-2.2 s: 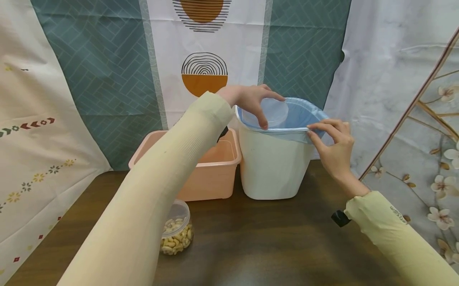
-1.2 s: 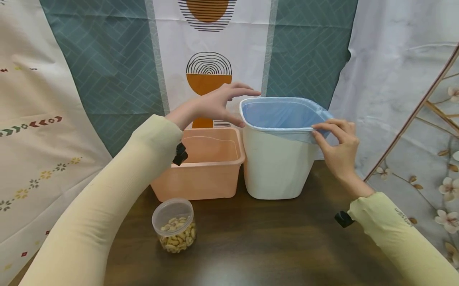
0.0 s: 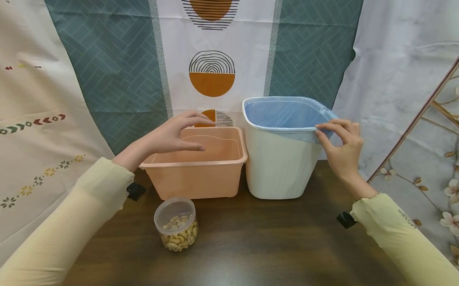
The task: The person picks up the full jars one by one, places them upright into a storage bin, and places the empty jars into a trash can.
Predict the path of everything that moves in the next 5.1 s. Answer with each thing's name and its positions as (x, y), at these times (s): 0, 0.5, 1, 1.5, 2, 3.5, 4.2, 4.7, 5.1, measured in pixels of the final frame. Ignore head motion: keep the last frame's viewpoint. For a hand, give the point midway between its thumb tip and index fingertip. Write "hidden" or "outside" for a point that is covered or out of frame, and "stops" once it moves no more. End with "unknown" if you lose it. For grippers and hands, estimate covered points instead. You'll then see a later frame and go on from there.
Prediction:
left hand: (208, 138) (181, 146) (165, 160) (155, 165) (150, 170) (154, 168) stops
right hand: (317, 128) (316, 128) (316, 127) (316, 127) (316, 127) (316, 129) (291, 131) (243, 150) (210, 165)

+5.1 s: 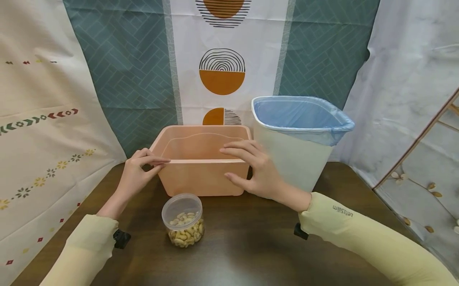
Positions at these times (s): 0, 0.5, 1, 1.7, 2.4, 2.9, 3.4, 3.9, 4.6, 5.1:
clear jar of cashews: (183, 220) (183, 220) (183, 220) (183, 220) (189, 224) (193, 225) (195, 226) (203, 221) (209, 190) (212, 162)
right hand: (220, 163) (191, 188) (176, 205) (166, 221) (179, 222) (184, 224) (189, 223) (197, 216) (203, 184) (206, 154)

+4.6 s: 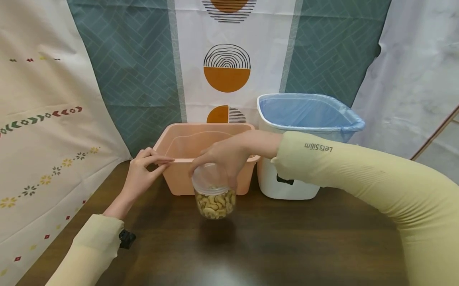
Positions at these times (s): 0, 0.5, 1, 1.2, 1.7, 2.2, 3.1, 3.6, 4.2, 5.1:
clear jar of cashews: (214, 191) (217, 162) (219, 149) (219, 145) (221, 133) (220, 132) (219, 130) (220, 143) (222, 147) (223, 150)
right hand: (208, 184) (212, 155) (214, 138) (214, 134) (216, 125) (215, 124) (214, 123) (216, 138) (219, 144) (219, 149)

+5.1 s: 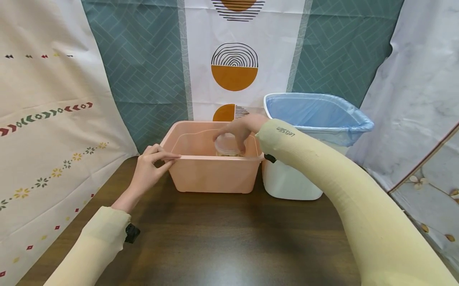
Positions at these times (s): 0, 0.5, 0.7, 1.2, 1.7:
right hand: (225, 147) (224, 146) (224, 142) (222, 136) (218, 140)

